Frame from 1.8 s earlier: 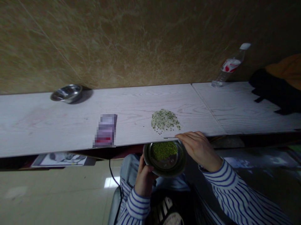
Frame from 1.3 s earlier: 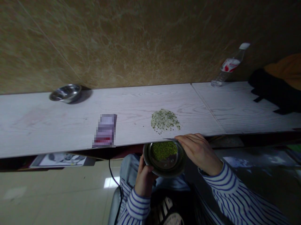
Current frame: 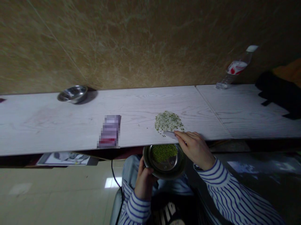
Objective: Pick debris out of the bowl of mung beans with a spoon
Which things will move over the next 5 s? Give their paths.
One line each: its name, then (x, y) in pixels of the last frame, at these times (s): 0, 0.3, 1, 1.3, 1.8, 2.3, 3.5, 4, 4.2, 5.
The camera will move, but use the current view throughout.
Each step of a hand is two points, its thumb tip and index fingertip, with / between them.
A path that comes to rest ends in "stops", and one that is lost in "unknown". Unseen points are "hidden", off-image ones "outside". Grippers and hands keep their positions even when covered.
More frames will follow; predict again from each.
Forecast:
steel bowl of mung beans: (165, 161) (163, 161) (163, 162) (163, 161) (150, 159) (142, 161) hidden (159, 166) (159, 165) (164, 163)
clear plastic scraper spoon: (171, 134) (168, 134) (164, 141) (166, 138) (152, 128) (143, 132) (170, 143) (185, 136) (183, 134) (187, 115)
left hand: (152, 167)/(147, 153) (151, 167)/(146, 153) (150, 168)/(146, 154) (151, 168)/(146, 153) (138, 167)/(134, 154) (128, 171)/(125, 157) unknown
right hand: (178, 137)/(173, 133) (175, 136)/(170, 133) (173, 144)/(166, 141) (174, 142)/(168, 137) (156, 129)/(154, 126) (150, 133)/(146, 130) (181, 147)/(176, 141) (194, 138)/(190, 133) (192, 137)/(188, 131) (192, 115)/(189, 111)

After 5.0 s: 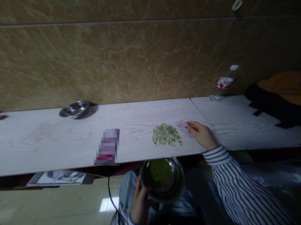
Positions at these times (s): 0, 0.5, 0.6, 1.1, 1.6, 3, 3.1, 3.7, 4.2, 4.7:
steel bowl of mung beans: (163, 179) (164, 178) (164, 178) (165, 178) (167, 178) (167, 175) stops
clear plastic scraper spoon: (183, 127) (175, 124) (174, 125) (172, 128) (171, 131) (166, 137) (167, 137) (172, 143) (169, 144) (169, 138)
left hand: (149, 183)/(144, 171) (151, 181)/(145, 170) (151, 181)/(145, 170) (153, 182)/(146, 170) (154, 182)/(147, 169) (155, 180)/(149, 166) stops
right hand: (188, 127)/(185, 123) (179, 124)/(176, 121) (178, 124)/(175, 122) (175, 127)/(172, 125) (175, 129)/(171, 127) (172, 136)/(167, 134) (173, 137)/(167, 135) (177, 142)/(172, 140) (175, 143)/(169, 141) (175, 136)/(170, 134)

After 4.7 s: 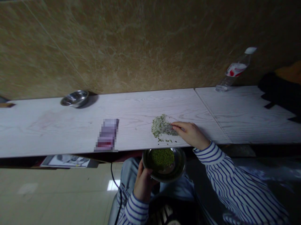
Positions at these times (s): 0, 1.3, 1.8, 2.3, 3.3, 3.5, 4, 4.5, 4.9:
clear plastic scraper spoon: (168, 129) (186, 135) (184, 137) (186, 139) (180, 138) (179, 137) stops
right hand: (174, 128)/(169, 125) (193, 136)/(189, 132) (191, 138)/(186, 135) (194, 139)/(189, 136) (187, 139)/(182, 135) (187, 138)/(182, 134) (185, 137)/(180, 134) stops

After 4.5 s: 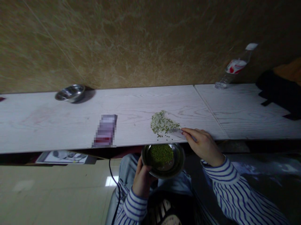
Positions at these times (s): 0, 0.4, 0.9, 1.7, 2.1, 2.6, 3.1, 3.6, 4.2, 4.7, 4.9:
clear plastic scraper spoon: (177, 133) (177, 132) (175, 130) (171, 134) (168, 136) (167, 137) (168, 139) (168, 136) (168, 133) (164, 133) (165, 133)
right hand: (184, 133)/(180, 130) (184, 132)/(180, 128) (181, 132)/(176, 129) (178, 135)/(173, 132) (178, 136)/(172, 133) (175, 138)/(170, 135) (176, 139)/(171, 136) (176, 137)/(172, 133) (175, 133)/(171, 130) (172, 134)/(168, 131) (172, 134)/(167, 131)

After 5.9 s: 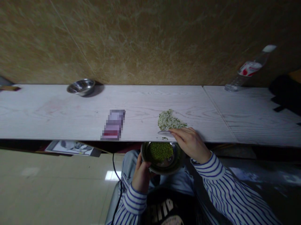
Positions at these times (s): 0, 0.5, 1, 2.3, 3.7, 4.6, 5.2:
clear plastic scraper spoon: (166, 133) (160, 141) (170, 133) (170, 120) (156, 122) (161, 122) (159, 128)
right hand: (173, 135)/(168, 131) (169, 142)/(163, 139) (178, 135)/(173, 131) (176, 123)/(173, 117) (164, 123)/(159, 122) (169, 124)/(164, 124) (168, 129)/(162, 128)

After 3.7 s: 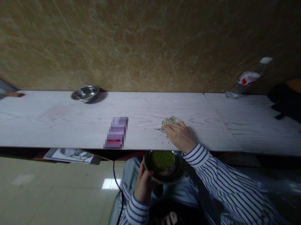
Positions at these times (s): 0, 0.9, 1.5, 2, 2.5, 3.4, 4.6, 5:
clear plastic scraper spoon: (160, 129) (164, 130) (163, 136) (163, 142) (176, 137) (169, 150) (179, 132) (170, 133)
right hand: (168, 130)/(163, 130) (173, 132)/(167, 132) (172, 137)/(166, 137) (173, 142)/(167, 143) (184, 140)/(179, 137) (180, 152)/(174, 148) (185, 135)/(181, 130) (177, 137)/(172, 133)

